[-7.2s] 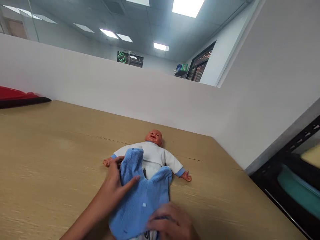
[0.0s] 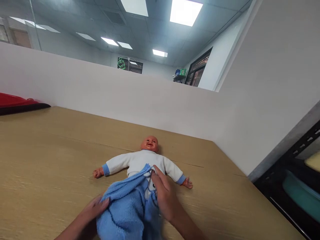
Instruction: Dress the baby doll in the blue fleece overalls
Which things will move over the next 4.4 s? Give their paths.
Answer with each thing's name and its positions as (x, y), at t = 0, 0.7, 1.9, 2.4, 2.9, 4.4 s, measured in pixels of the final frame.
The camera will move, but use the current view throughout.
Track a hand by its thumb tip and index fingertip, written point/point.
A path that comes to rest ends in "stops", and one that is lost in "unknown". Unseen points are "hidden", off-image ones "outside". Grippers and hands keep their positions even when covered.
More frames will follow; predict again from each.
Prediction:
blue fleece overalls: (131, 207) (131, 199) (149, 192) (151, 192) (148, 192) (149, 228)
right hand: (151, 169)/(149, 166) (152, 174)/(146, 174) (159, 192)/(156, 184) unknown

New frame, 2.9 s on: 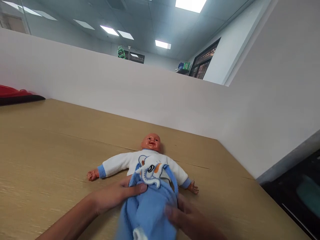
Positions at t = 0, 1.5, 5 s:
blue fleece overalls: (150, 205) outside outside
baby doll in white clothes: (145, 162) (145, 162) (151, 174)
left hand: (148, 188)/(155, 183) (175, 233)/(158, 229) outside/(174, 212)

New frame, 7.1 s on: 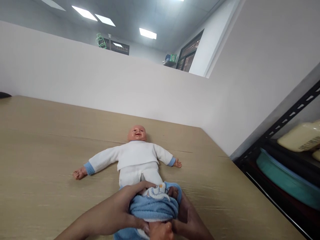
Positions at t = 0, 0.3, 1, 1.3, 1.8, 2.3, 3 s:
blue fleece overalls: (154, 207) (153, 200) (155, 199) (146, 200) (144, 188) (138, 173) (133, 163)
baby doll in white clothes: (138, 160) (138, 160) (137, 155) (137, 155) (137, 155) (137, 155) (135, 145)
left hand: (147, 238)/(159, 188) (155, 221)/(163, 188) (153, 191)/(156, 176) (140, 181)/(142, 165) unknown
right hand: (166, 224)/(163, 192) (169, 208)/(163, 183) (167, 176)/(164, 166) (162, 182)/(158, 165) (157, 156)/(155, 159) (154, 144)/(152, 146) (148, 144)/(149, 146)

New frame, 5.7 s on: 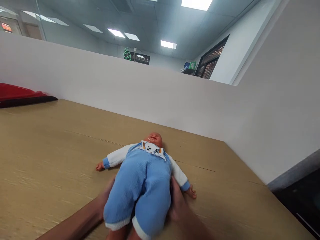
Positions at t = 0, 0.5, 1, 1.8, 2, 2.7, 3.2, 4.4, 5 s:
blue fleece overalls: hidden hidden (147, 180) (145, 177) (144, 178) (136, 178) (139, 172) (141, 178) (143, 181)

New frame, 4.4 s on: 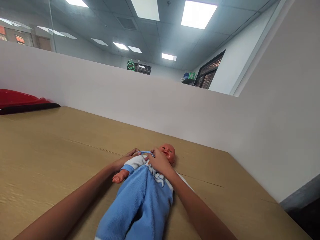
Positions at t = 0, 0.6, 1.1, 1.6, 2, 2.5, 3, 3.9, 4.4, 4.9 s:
blue fleece overalls: (142, 195) (145, 199) (148, 203) (159, 215) (158, 212) (160, 215) (162, 213) (165, 211) (158, 209) (159, 213)
baby doll in white clothes: (151, 177) (154, 181) (156, 185) (156, 185) (156, 185) (156, 185) (157, 189) (158, 188) (157, 184) (157, 188)

